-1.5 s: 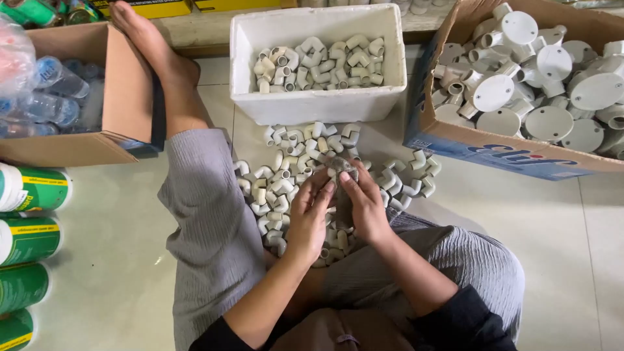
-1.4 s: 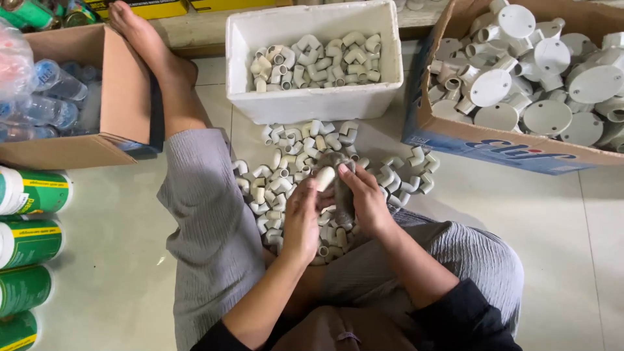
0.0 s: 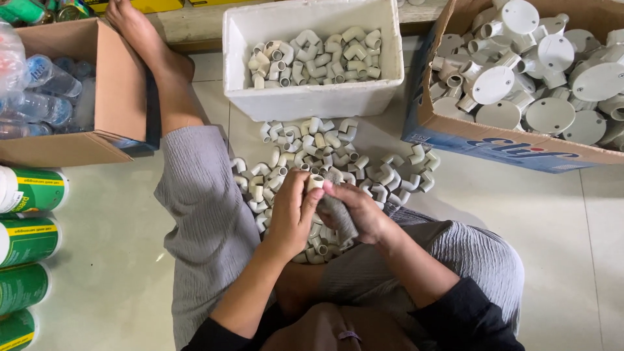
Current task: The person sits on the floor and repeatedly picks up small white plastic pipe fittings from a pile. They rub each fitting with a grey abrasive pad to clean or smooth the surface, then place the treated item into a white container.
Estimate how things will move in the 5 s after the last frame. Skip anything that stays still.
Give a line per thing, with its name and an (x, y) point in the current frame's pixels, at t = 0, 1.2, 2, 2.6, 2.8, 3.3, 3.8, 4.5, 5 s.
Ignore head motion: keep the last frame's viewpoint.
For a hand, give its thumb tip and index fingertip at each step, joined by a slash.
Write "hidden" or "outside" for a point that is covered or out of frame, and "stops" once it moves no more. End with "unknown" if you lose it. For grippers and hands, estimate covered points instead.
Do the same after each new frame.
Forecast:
grey abrasive pad: (337, 214) (323, 186) (331, 194) (354, 185) (361, 175) (360, 170) (300, 192) (300, 238) (276, 277)
white plastic elbow fitting: (314, 183) (304, 176) (304, 175) (312, 126) hidden hidden hidden hidden hidden
left hand: (318, 186)/(315, 184) (312, 184)/(313, 186) (307, 179)/(302, 164) (313, 136)/(314, 115) (303, 96)/(293, 79) (330, 212)/(319, 194) (305, 193)/(312, 194) (302, 221)/(305, 226) (285, 267)/(290, 262)
right hand: (324, 185)/(319, 202) (314, 191)/(314, 162) (330, 176)/(327, 188) (345, 156)/(339, 165) (344, 159)/(361, 161) (356, 153)/(361, 147) (298, 196)/(296, 189) (309, 240)/(304, 229) (278, 289)/(265, 268)

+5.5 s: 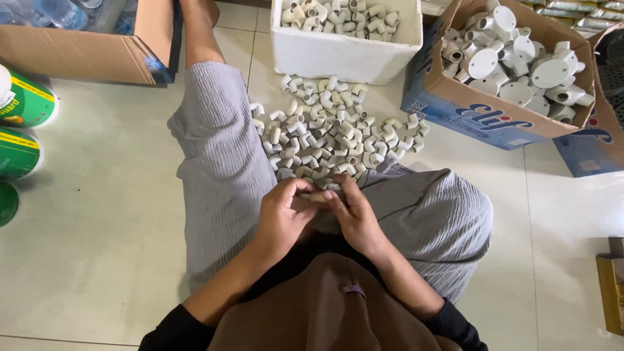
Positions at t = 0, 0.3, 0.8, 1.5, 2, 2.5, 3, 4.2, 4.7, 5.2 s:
grey abrasive pad: (331, 190) (351, 218) (357, 187) (350, 188) (363, 168) (345, 174) (342, 155) (348, 148) (352, 162) (357, 153)
white plastic elbow fitting: (318, 196) (340, 200) (332, 174) (340, 173) hidden hidden hidden hidden hidden hidden
left hand: (326, 201)/(314, 192) (345, 208)/(336, 195) (336, 186)/(327, 175) (337, 183)/(338, 167) (356, 14)/(340, 11) (296, 134)/(292, 127) (351, 159)/(345, 154) (339, 149)/(340, 155) (340, 172)/(334, 159) (350, 170)/(342, 164)
right hand: (325, 191)/(322, 180) (345, 170)/(331, 182) (367, 161)/(358, 160) (343, 170)/(343, 162) (369, 142)/(362, 151) (356, 148)/(353, 153) (350, 139)/(342, 150) (353, 151)/(348, 138) (343, 151)/(343, 157) (346, 150)/(353, 155)

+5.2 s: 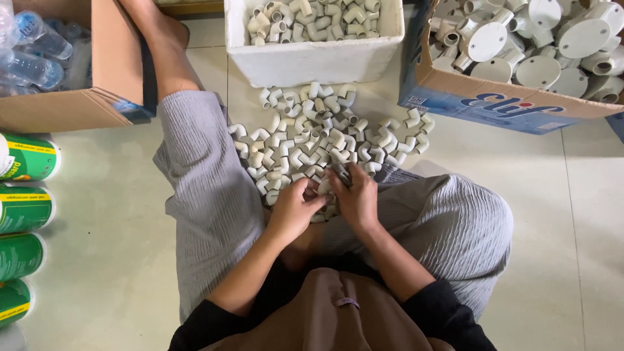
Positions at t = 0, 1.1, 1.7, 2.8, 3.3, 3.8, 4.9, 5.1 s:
grey abrasive pad: (339, 175) (326, 191) (328, 189) (325, 192) (318, 191) (325, 195) (345, 182) (342, 186)
white plastic elbow fitting: (323, 187) (311, 178) (316, 189) (316, 189) hidden hidden hidden hidden
left hand: (331, 199)/(323, 191) (305, 181)/(305, 171) (317, 196)/(317, 178) (319, 187)/(312, 186) (310, 187)/(310, 183) (314, 186)/(307, 184) (305, 97)/(290, 105) (277, 175)/(271, 168)
right hand: (325, 175)/(337, 177) (323, 177)/(321, 164) (327, 169)/(319, 168) (321, 177)/(318, 177) (312, 193)/(317, 178) (316, 184)/(319, 182) (346, 158)/(346, 157) (344, 162)/(341, 166)

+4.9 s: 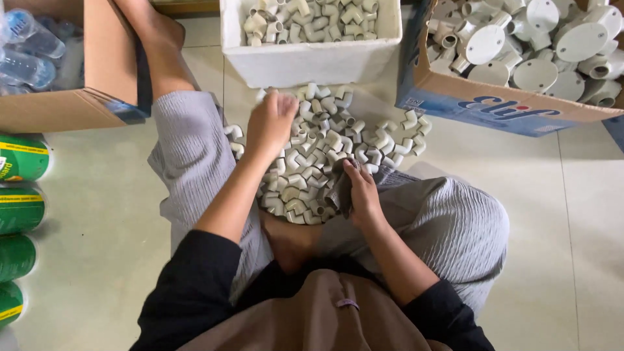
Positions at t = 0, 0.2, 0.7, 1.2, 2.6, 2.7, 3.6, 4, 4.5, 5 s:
grey abrasive pad: (341, 185) (338, 189) (333, 184) (327, 180) (325, 187) (332, 196) (325, 192) (305, 189) (319, 194) (307, 200)
white plastic elbow fitting: hidden hidden (308, 173) (313, 174) (310, 199) (317, 193) hidden hidden hidden hidden
left hand: (302, 99)/(286, 107) (273, 176)/(267, 169) (310, 181)/(304, 174) (322, 179)/(324, 181) (317, 198)/(317, 177) (320, 201)/(321, 184) (318, 197)/(322, 185) (294, 182)/(300, 180) (310, 189)/(314, 202) (293, 180)/(300, 198)
right hand: (342, 161)/(342, 160) (340, 165)/(337, 169) (338, 168)/(339, 160) (335, 171)/(330, 165) (323, 181)/(321, 175) (328, 173)/(323, 170) (318, 181)/(325, 168) (302, 201)/(292, 191) (313, 189)/(322, 175) (300, 207)/(303, 193)

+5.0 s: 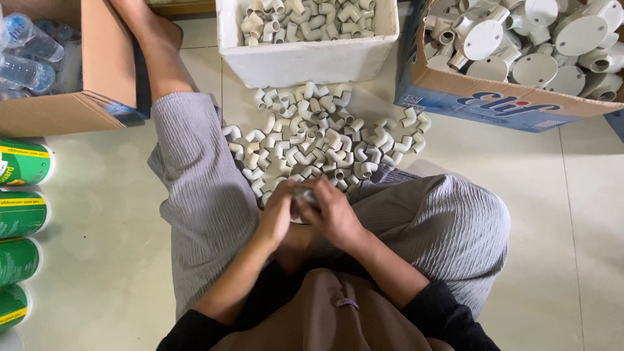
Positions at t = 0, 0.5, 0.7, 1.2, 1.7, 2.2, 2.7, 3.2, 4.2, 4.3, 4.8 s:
grey abrasive pad: (306, 198) (321, 191) (328, 199) (352, 179) (334, 176) (319, 182) (312, 180) (325, 180) (316, 186) stops
left hand: (292, 178)/(300, 195) (310, 190)/(309, 189) (318, 196)/(317, 195) (293, 49)/(277, 22) (259, 160)/(256, 154) (311, 192)/(315, 191) (308, 190)/(308, 186) (316, 196)/(311, 180) (292, 177)/(300, 183) (294, 173)/(302, 185) (300, 173)/(317, 196)
right hand: (299, 205)/(302, 191) (308, 183)/(314, 172) (330, 168)/(324, 182) (365, 153)/(356, 151) (346, 159)/(349, 146) (318, 180)/(321, 154) (307, 182)/(306, 170) (321, 180)/(316, 164) (301, 199)/(311, 174) (302, 201)/(311, 174) (313, 190)/(320, 182)

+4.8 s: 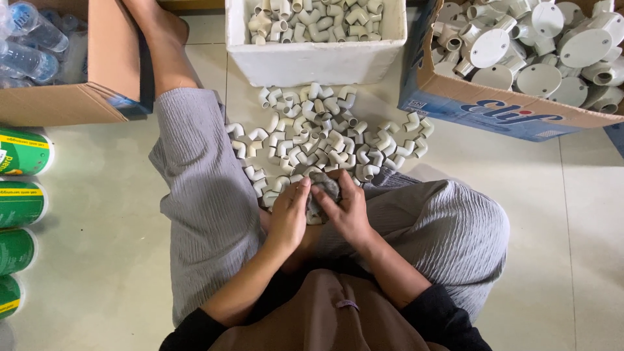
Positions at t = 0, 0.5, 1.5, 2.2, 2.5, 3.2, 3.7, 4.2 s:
grey abrasive pad: (322, 192) (328, 187) (315, 193) (334, 184) (335, 181) (332, 181) (342, 181) (344, 179)
white plastic elbow fitting: (304, 189) (304, 190) hidden (314, 195) (311, 185) (317, 195) (324, 60) hidden
left hand: (304, 175)/(320, 198) (302, 172)/(299, 186) (292, 180)/(309, 205) (305, 185)/(316, 203) (312, 186)/(314, 184) (322, 201)/(315, 184) (310, 84)/(288, 38) (275, 159)/(266, 158)
right hand: (316, 192)/(323, 184) (313, 188)/(322, 183) (296, 205)/(308, 182) (310, 185)/(325, 175) (322, 181)/(329, 171) (324, 188)/(324, 177) (334, 175)/(337, 170) (335, 175)/(336, 170)

